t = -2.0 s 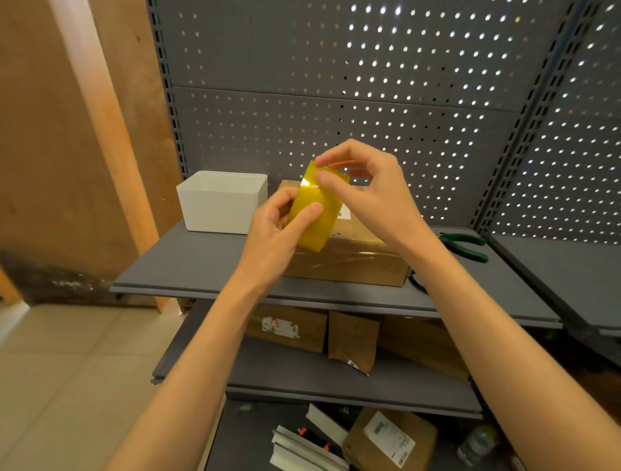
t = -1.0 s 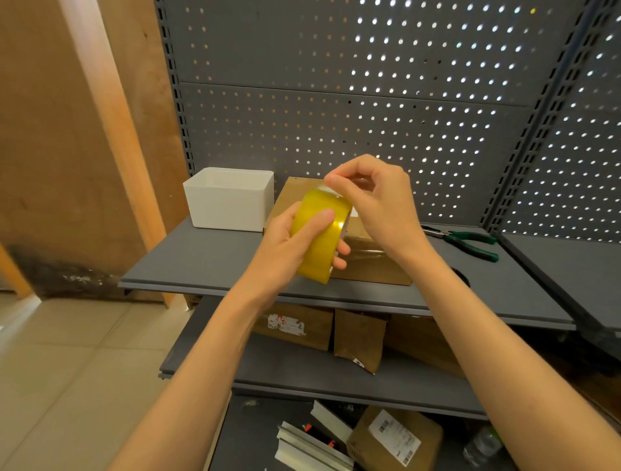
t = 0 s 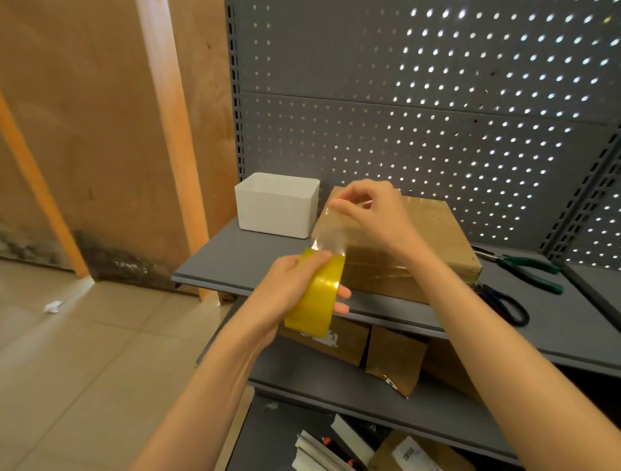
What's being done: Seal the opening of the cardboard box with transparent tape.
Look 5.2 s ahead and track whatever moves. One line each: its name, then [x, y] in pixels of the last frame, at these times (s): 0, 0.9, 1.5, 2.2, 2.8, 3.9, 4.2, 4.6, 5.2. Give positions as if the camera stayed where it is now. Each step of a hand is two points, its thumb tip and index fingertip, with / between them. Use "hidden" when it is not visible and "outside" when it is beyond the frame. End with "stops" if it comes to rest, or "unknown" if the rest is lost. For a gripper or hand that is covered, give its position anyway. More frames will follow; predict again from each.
yellowish roll of clear tape: [315, 293] [315, 292] [315, 289] [308, 302] [307, 312] [302, 309] stops
left hand: [331, 249]/[339, 268] [326, 248]/[336, 266] [326, 244]/[337, 264] [324, 258]/[330, 282] [319, 262]/[289, 263] [311, 252]/[312, 258] [306, 251]/[309, 253] [309, 254]/[315, 260] [321, 242]/[315, 248]
right hand: [329, 201]/[329, 203] [324, 210]/[323, 216] [328, 215]/[323, 205] [318, 230]/[309, 214] [317, 230]/[310, 214] [317, 227]/[309, 213] [318, 227]/[311, 212] [426, 211]/[417, 207] [476, 295]/[494, 299]

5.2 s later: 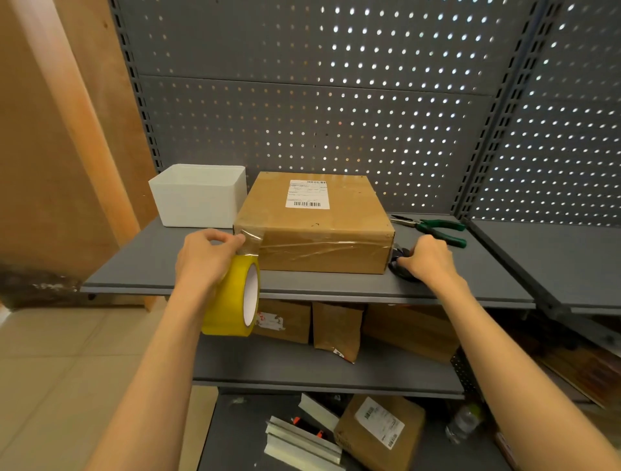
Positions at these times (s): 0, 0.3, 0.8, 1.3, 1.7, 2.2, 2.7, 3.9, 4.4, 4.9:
yellowish roll of clear tape: [233, 295] [233, 295] [232, 296] [233, 296] [232, 296] [232, 296] [232, 297] [233, 292] [200, 238] [198, 249]
dark-handled scissors: [401, 260] [403, 253] [354, 201] [325, 258] [296, 255] [291, 254] [292, 256] [303, 268] [320, 232] [319, 230]
left hand: [241, 229]/[237, 236] [234, 228]/[237, 234] [236, 230]/[237, 235] [236, 231]/[239, 237] [236, 232]/[240, 238] [237, 233]/[239, 240] [236, 233]/[238, 242] [241, 245]/[237, 261] [202, 230]/[193, 218] [204, 252]/[201, 245]
right hand: [397, 258]/[412, 260] [405, 250]/[418, 257] [342, 223]/[371, 207] [318, 273]/[342, 260] [291, 264]/[310, 262] [292, 262]/[304, 264] [291, 267]/[306, 267] [298, 286]/[314, 276] [314, 247]/[326, 242] [309, 244]/[329, 241]

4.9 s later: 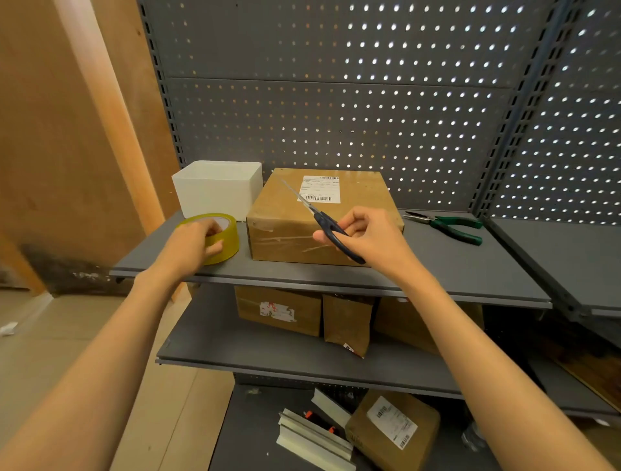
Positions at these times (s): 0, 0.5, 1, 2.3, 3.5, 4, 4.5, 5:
yellowish roll of clear tape: [213, 238] [209, 237] [209, 237] [209, 237] [209, 237] [209, 237] [207, 232] [246, 222]
dark-handled scissors: [322, 219] [406, 191] [443, 255] [449, 262] stops
left hand: [219, 242]/[217, 235] [264, 201]/[260, 195] [319, 206]/[315, 201] [252, 214]/[264, 201] [263, 229]/[265, 199] [236, 236]/[227, 207] [217, 246]/[210, 236] [251, 209]/[248, 202]
right hand: [314, 234]/[335, 233] [406, 203]/[414, 201] [451, 260]/[462, 261] [280, 200]/[278, 211] [262, 222]/[261, 201] [265, 210]/[263, 195] [274, 209]/[268, 200] [247, 192]/[233, 170]

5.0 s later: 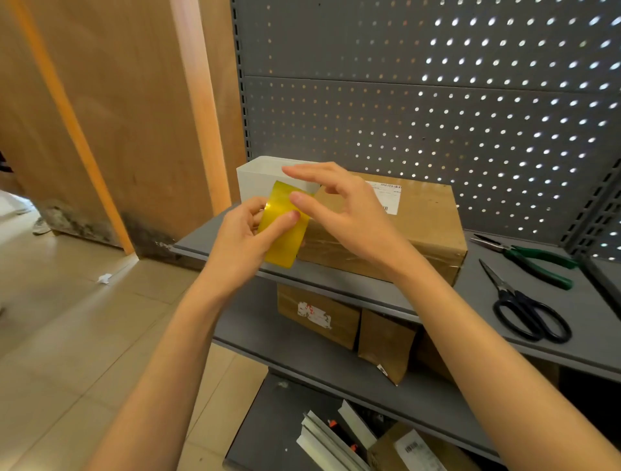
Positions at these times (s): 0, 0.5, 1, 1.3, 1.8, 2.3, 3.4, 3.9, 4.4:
yellowish roll of clear tape: [285, 223] [297, 233] [291, 260] [323, 266] [360, 286] [379, 276] [370, 280] [367, 281] [369, 288]
left hand: [295, 210]/[295, 202] [312, 220]/[312, 210] [314, 232]/[322, 243] [348, 227]/[358, 249] [387, 247]/[389, 267] [397, 235]/[399, 258] [384, 239]/[385, 258] [382, 240]/[382, 257] [376, 241]/[376, 258]
right hand: [292, 192]/[283, 169] [296, 195]/[293, 188] [312, 203]/[313, 207] [350, 181]/[350, 185] [377, 188]/[378, 188] [377, 193]/[378, 194] [367, 213]/[374, 210] [371, 223]/[363, 223] [371, 229]/[360, 212]

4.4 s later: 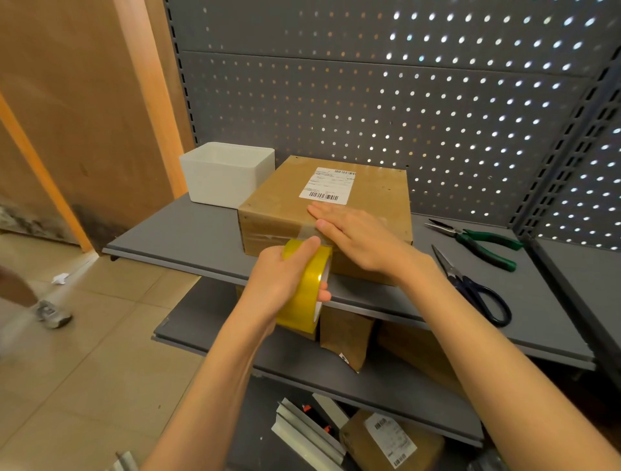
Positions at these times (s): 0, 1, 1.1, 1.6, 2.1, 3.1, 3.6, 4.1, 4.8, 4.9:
yellowish roll of clear tape: [304, 286] [301, 300] [301, 300] [299, 298] [293, 294] stops
dark-handled scissors: [468, 286] [468, 286] [468, 286] [468, 286] [468, 286] [459, 284] [441, 206] [414, 251] [364, 260] [363, 259]
left hand: [317, 234]/[319, 252] [304, 235]/[297, 237] [304, 233]/[298, 239] [309, 233]/[303, 241] [305, 233]/[307, 240] [301, 229]/[304, 236] stops
right hand: [318, 220]/[308, 202] [316, 218]/[307, 199] [315, 219]/[307, 199] [316, 217]/[307, 199] [316, 216]/[308, 199] [456, 289]/[481, 293] [437, 221]/[454, 216] [405, 280]/[428, 259] [360, 273]/[375, 274] [362, 268]/[374, 271]

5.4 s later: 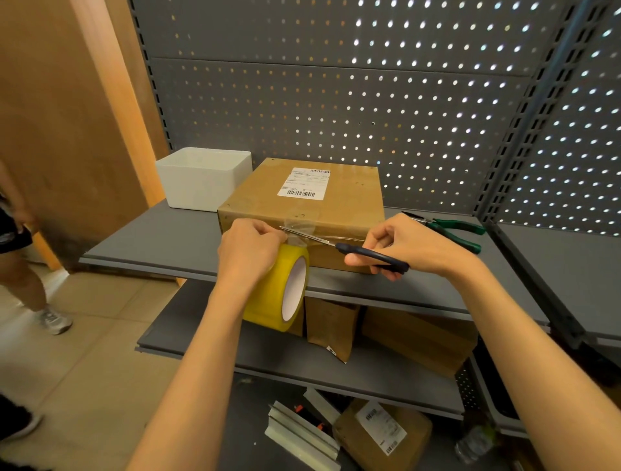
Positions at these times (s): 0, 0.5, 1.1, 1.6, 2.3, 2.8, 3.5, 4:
yellowish roll of clear tape: [278, 286] [275, 292] [259, 272] [273, 271] [208, 223] [162, 234] [162, 240] [162, 240]
dark-handled scissors: [344, 249] [342, 255] [355, 194] [424, 234] [415, 262] stops
left hand: [280, 226]/[286, 234] [277, 229]/[263, 247] [263, 220]/[256, 238] [280, 223]/[263, 239] [218, 190]/[207, 216] [186, 231]/[180, 230] [305, 213]/[308, 184] [287, 205]/[296, 210]
right hand: [343, 258]/[361, 265] [342, 267]/[358, 269] [345, 209]/[364, 211] [424, 240]/[438, 250] [389, 192]/[385, 193] [291, 195]/[287, 194] [312, 195]/[300, 192] [334, 203]/[333, 225]

